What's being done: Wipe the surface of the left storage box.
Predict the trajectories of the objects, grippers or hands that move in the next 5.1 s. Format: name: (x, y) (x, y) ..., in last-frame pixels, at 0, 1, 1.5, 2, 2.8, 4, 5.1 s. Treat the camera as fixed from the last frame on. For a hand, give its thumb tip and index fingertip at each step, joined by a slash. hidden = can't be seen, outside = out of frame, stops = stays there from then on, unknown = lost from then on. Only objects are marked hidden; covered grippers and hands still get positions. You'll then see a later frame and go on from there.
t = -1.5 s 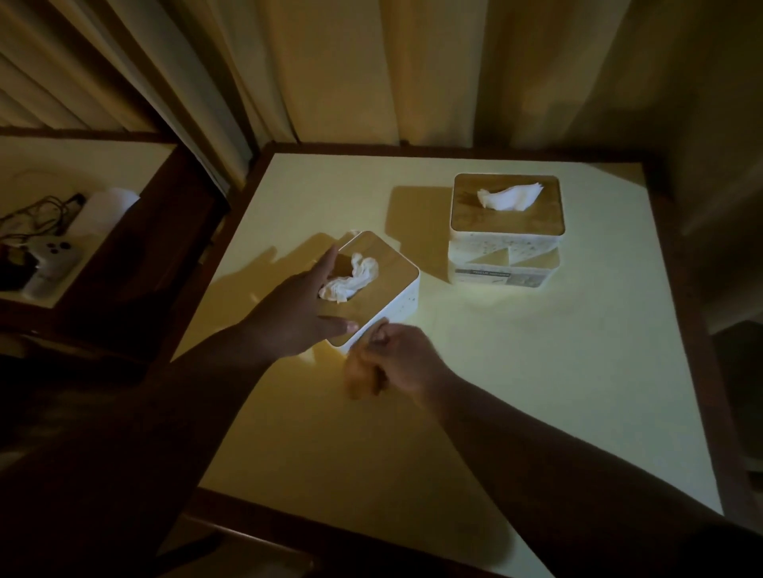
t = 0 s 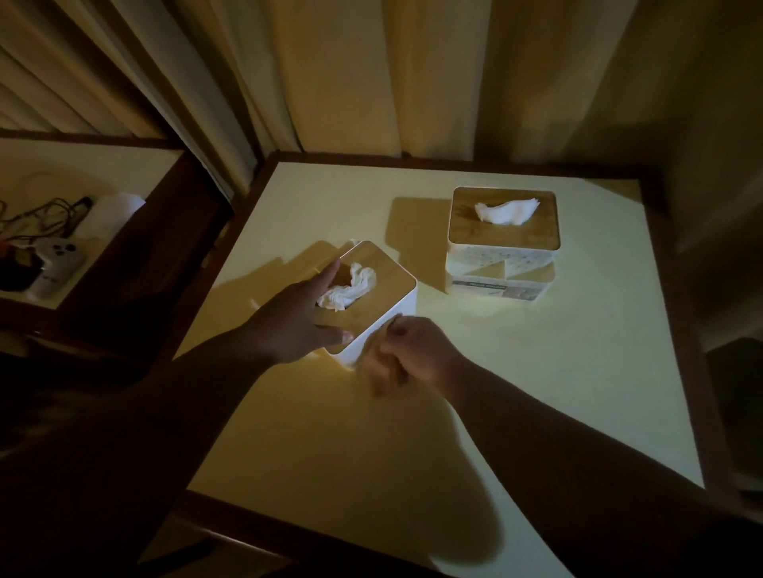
brown wiping cloth: (381, 367) (357, 385) (411, 324) (414, 331) (462, 368) (374, 374) (397, 350)
left hand: (352, 337)/(336, 254) (353, 336)/(334, 255) (353, 336)/(335, 256) (352, 337)/(335, 256) (354, 333)/(353, 230) (340, 259)/(305, 224) (346, 265)/(310, 222)
right hand: (390, 339)/(383, 350) (362, 366)/(361, 389) (423, 300)/(416, 307) (426, 311)/(415, 315) (475, 349)/(464, 351) (373, 348)/(371, 363) (404, 316)/(398, 322)

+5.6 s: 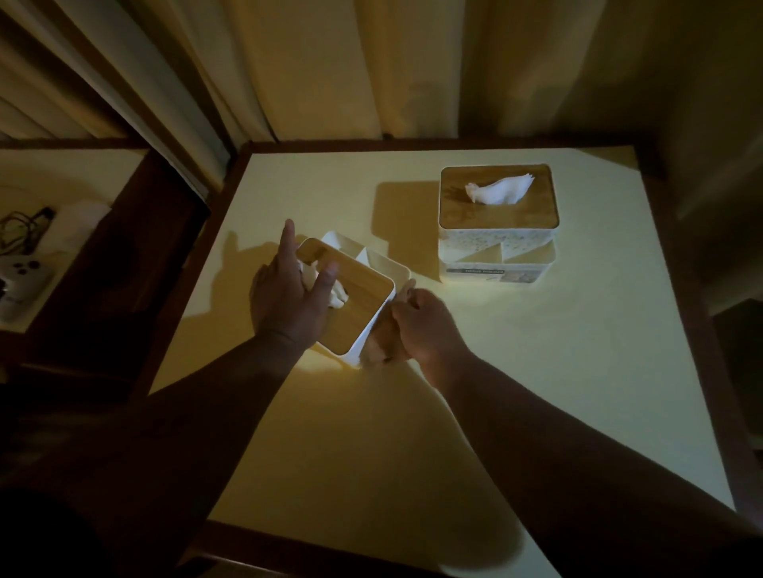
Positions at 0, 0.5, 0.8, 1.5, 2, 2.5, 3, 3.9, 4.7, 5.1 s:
white tissue storage box with wooden lid: (348, 298) (346, 298) (346, 298) (348, 298) (347, 296) (348, 304) (350, 293) (346, 281) stops
brown wiping cloth: (384, 337) (381, 336) (385, 330) (379, 363) (388, 340) (462, 340) (453, 374) (402, 318) (389, 343) (396, 335)
left hand: (331, 260)/(287, 218) (330, 260)/(288, 221) (331, 259)/(289, 221) (329, 258)/(288, 221) (329, 256)/(289, 221) (336, 267)/(310, 215) (317, 257)/(266, 251) (314, 236)/(283, 211) stops
right hand: (397, 302)/(390, 313) (385, 299)/(379, 309) (385, 288)/(383, 301) (384, 335)/(378, 344) (399, 312)/(392, 315) (473, 318)/(461, 323) (457, 353)/(446, 349) (407, 294)/(399, 300) (386, 314)/(381, 321) (396, 307)/(390, 322)

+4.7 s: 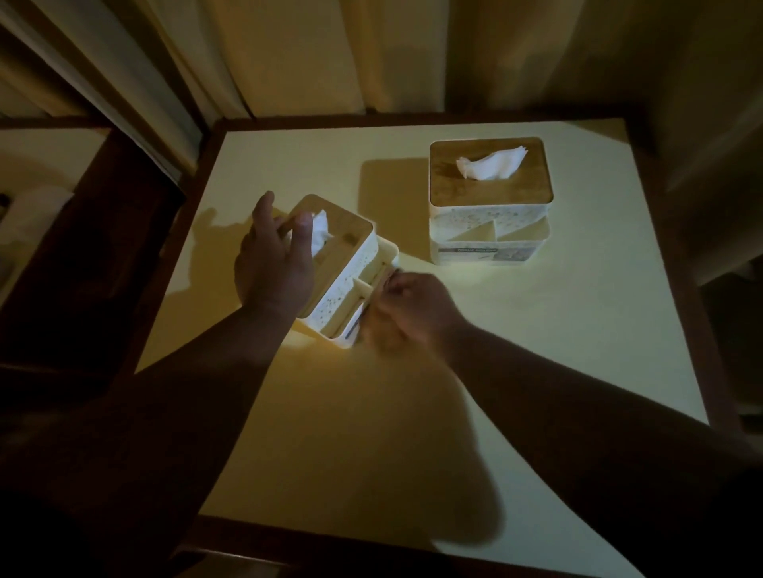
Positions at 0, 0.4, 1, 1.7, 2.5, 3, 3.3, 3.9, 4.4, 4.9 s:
white tissue storage box with wooden lid: (334, 263) (334, 263) (333, 263) (334, 262) (334, 262) (332, 273) (322, 274) (314, 275) (315, 277) (331, 281)
brown wiping cloth: (381, 327) (388, 319) (376, 332) (383, 308) (353, 358) (427, 335) (425, 354) (376, 347) (377, 340) (440, 338)
left hand: (301, 217)/(271, 195) (299, 212)/(269, 191) (299, 212)/(269, 193) (297, 210)/(271, 196) (298, 211)/(275, 199) (312, 225)/(312, 203) (293, 205)/(272, 193) (302, 210)/(284, 188) (302, 208)/(290, 192) (282, 215)/(278, 214)
right hand: (377, 296)/(372, 305) (387, 289)/(381, 304) (365, 314)/(369, 316) (379, 272)/(376, 277) (351, 330)/(349, 338) (439, 317)/(434, 330) (432, 332)/(426, 340) (373, 291)/(369, 322) (369, 289)/(365, 316) (439, 313)/(440, 315)

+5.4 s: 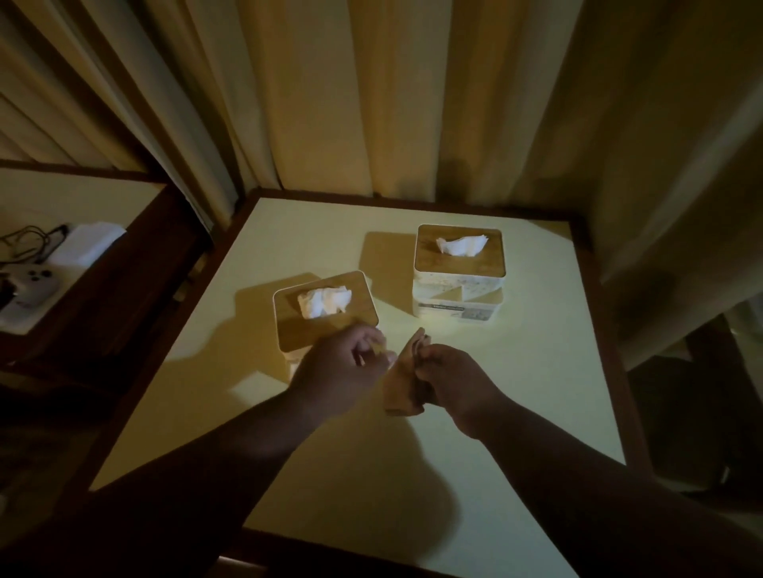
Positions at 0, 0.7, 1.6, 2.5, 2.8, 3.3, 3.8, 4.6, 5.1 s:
brown wiping cloth: (403, 383) (401, 379) (411, 389) (353, 357) (355, 371) (352, 343) (363, 401) (371, 398) (372, 396)
left hand: (394, 355)/(387, 344) (382, 367)/(373, 355) (407, 349)/(409, 351) (336, 315)/(336, 314) (356, 302)/(359, 304) (311, 300)/(310, 303) (297, 286)/(286, 274) (295, 271)/(298, 268) (299, 273)/(299, 269)
right hand: (423, 373)/(404, 368) (426, 356)/(425, 347) (435, 376)/(439, 355) (373, 362)/(377, 371) (352, 392)/(353, 360) (354, 402)/(344, 354) (355, 374)/(357, 369) (363, 390)/(360, 376) (364, 400)/(366, 383)

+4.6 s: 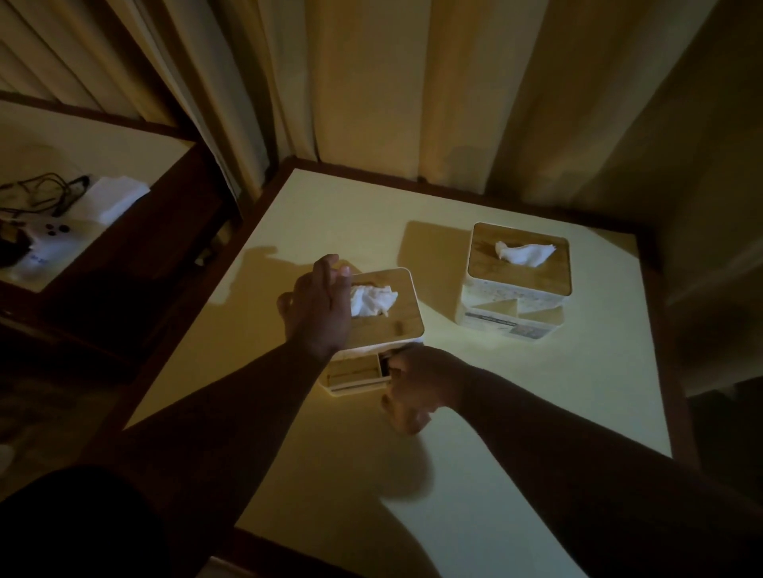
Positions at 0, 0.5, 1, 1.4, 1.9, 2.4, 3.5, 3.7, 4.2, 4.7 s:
brown wiping cloth: (404, 412) (406, 411) (406, 408) (403, 406) (404, 402) (413, 399) (405, 404) stops
right hand: (398, 404)/(393, 386) (398, 415)/(400, 395) (407, 407)/(400, 386) (400, 404)/(393, 386) (406, 398)/(400, 380) (411, 395)/(408, 382) (409, 405)/(399, 383) (404, 394)/(390, 374) (408, 403)/(401, 389) (407, 410)/(395, 389)

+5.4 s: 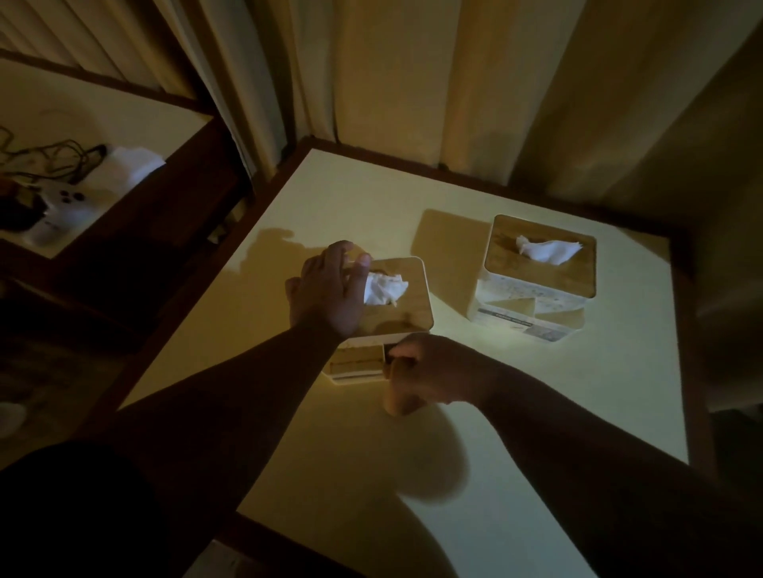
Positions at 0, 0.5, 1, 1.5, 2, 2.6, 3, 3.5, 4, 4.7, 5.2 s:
brown wiping cloth: (399, 394) (393, 401) (400, 397) (399, 397) (404, 391) (441, 367) (448, 356) (413, 376) (397, 374) (406, 370) (412, 393)
right hand: (403, 382)/(392, 374) (397, 391)/(400, 375) (403, 396)/(402, 381) (401, 391)/(395, 372) (401, 392)/(398, 367) (444, 345)/(440, 347) (457, 351)/(452, 336) (409, 382)/(403, 359) (400, 380)/(400, 375) (412, 340)/(408, 352) (413, 393)/(418, 385)

